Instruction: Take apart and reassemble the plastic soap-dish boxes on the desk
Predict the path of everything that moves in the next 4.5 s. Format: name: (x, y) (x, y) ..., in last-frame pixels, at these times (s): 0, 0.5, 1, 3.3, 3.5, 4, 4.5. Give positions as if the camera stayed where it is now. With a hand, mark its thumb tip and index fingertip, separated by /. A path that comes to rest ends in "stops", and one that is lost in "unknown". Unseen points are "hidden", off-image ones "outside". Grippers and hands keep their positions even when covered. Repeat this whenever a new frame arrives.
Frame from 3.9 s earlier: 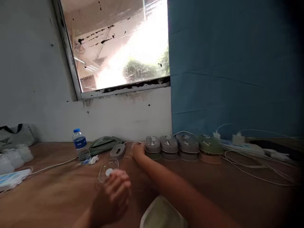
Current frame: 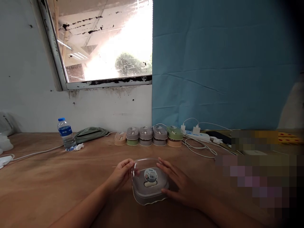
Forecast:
grey slotted soap-dish shell: (150, 186) (151, 188) (152, 188) (120, 133) stops
clear lid with round sticker: (149, 174) (151, 181) (152, 181) (120, 131) stops
left hand: (134, 162)/(133, 168) (139, 171)/(134, 182) (139, 171)/(136, 179) (111, 135)/(108, 133) (115, 145)/(113, 143) (146, 180)/(143, 183) (137, 176)/(136, 179)
right hand: (165, 190)/(158, 165) (168, 194)/(157, 170) (172, 202)/(158, 172) (163, 165)/(165, 174) (165, 170)/(168, 174) (158, 175)/(162, 183) (160, 177)/(166, 185)

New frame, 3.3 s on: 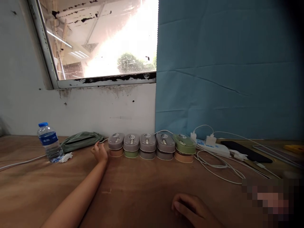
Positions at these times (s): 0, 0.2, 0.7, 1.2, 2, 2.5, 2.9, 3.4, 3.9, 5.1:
grey slotted soap-dish shell: (116, 141) (116, 141) (116, 141) (116, 141) (116, 141) (116, 141) (116, 141) (116, 141) (116, 168) outside
clear lid with round sticker: (116, 138) (116, 138) (116, 138) (116, 138) (116, 138) (116, 138) (116, 138) (116, 138) (115, 165) hidden
left hand: (104, 144)/(102, 141) (107, 160)/(105, 156) (146, 225)/(143, 227) (134, 215)/(132, 220) (131, 211)/(129, 216) (133, 210)/(131, 214) (118, 165)/(116, 159) (120, 144)/(111, 137) (116, 180)/(105, 165) unknown
right hand: (173, 201)/(176, 214) (175, 208)/(180, 216) (165, 217)/outside (168, 222)/outside (170, 222)/outside (170, 222)/outside (171, 223)/outside (170, 220)/outside (169, 211)/(177, 217) outside/(159, 185)

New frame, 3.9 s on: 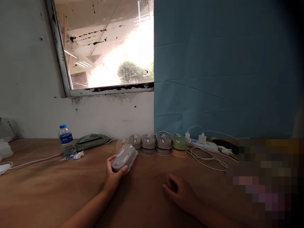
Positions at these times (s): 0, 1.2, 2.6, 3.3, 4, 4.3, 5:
grey slotted soap-dish shell: (124, 159) (152, 199) (153, 200) (152, 200) (152, 199) (153, 196) (138, 171)
clear lid with round sticker: (124, 156) hidden (103, 160) (93, 166) stops
right hand: (166, 187)/(171, 189) (166, 214)/(158, 169) (169, 224)/(155, 189) (168, 222)/(155, 183) (168, 220)/(156, 181) (167, 216)/(159, 176) (168, 212)/(162, 171)

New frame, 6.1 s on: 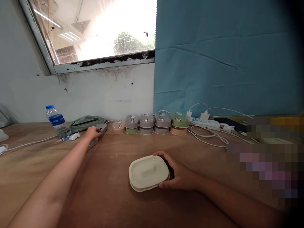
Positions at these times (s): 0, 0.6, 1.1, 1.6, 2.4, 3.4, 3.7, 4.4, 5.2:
cream soap-dish tray: (149, 172) (148, 173) (148, 173) (148, 173) (159, 162) (111, 145) (111, 135) (111, 130) (111, 130)
clear lid with round sticker: (92, 144) (84, 146) (84, 144) (81, 146) (81, 146) (81, 146) (81, 146) (81, 146) (86, 145)
peach slotted soap-dish shell: (119, 127) (119, 127) (119, 127) (120, 127) (147, 176) (153, 164) stops
clear lid with round sticker: (119, 124) (119, 124) (119, 124) (120, 124) hidden (153, 157) stops
left hand: (101, 134)/(101, 132) (88, 146)/(80, 133) (93, 144)/(78, 136) (124, 130)/(117, 122) (150, 179)/(145, 155) (113, 154)/(116, 151) (114, 140)/(116, 141) (99, 145)/(98, 140) (88, 149)/(86, 146)
right hand: (162, 189)/(154, 156) (162, 189)/(154, 157) (162, 190)/(154, 157) (163, 191)/(154, 158) (182, 170)/(173, 154) (162, 162)/(163, 142) (164, 168)/(160, 148) (164, 172)/(159, 153) (164, 167)/(159, 149)

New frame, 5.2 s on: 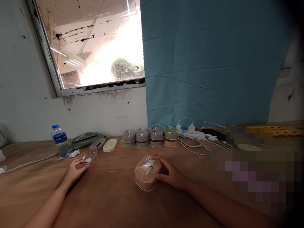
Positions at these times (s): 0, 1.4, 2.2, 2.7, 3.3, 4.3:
peach slotted soap-dish shell: (148, 174) (141, 176) (141, 175) (141, 175) (141, 175) (140, 170)
clear lid with round sticker: (148, 168) (123, 160) (117, 153) (87, 156) stops
cream soap-dish tray: (148, 171) (142, 174) (141, 174) (141, 173) (141, 173) (141, 170)
left hand: (88, 165)/(86, 162) (115, 153)/(114, 154) (115, 159)/(117, 160) (86, 158)/(87, 157) (89, 160)/(90, 157) (140, 186)/(144, 175)

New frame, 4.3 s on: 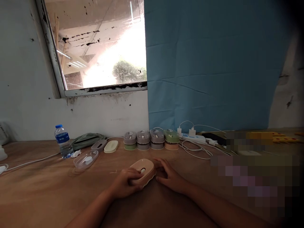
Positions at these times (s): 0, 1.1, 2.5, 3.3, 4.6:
peach slotted soap-dish shell: (142, 172) (138, 168) (100, 141) (101, 142) (98, 143)
cream soap-dish tray: (143, 172) (149, 182) (150, 180) (150, 178) (150, 182)
left hand: (142, 188)/(145, 177) (132, 160)/(135, 160) (102, 146)/(102, 143) (102, 147)/(104, 145) (97, 152)/(93, 145)
right hand: (159, 178)/(153, 159) (163, 172)/(157, 168) (164, 173)/(159, 176) (165, 173)/(158, 176) (165, 176)/(158, 178)

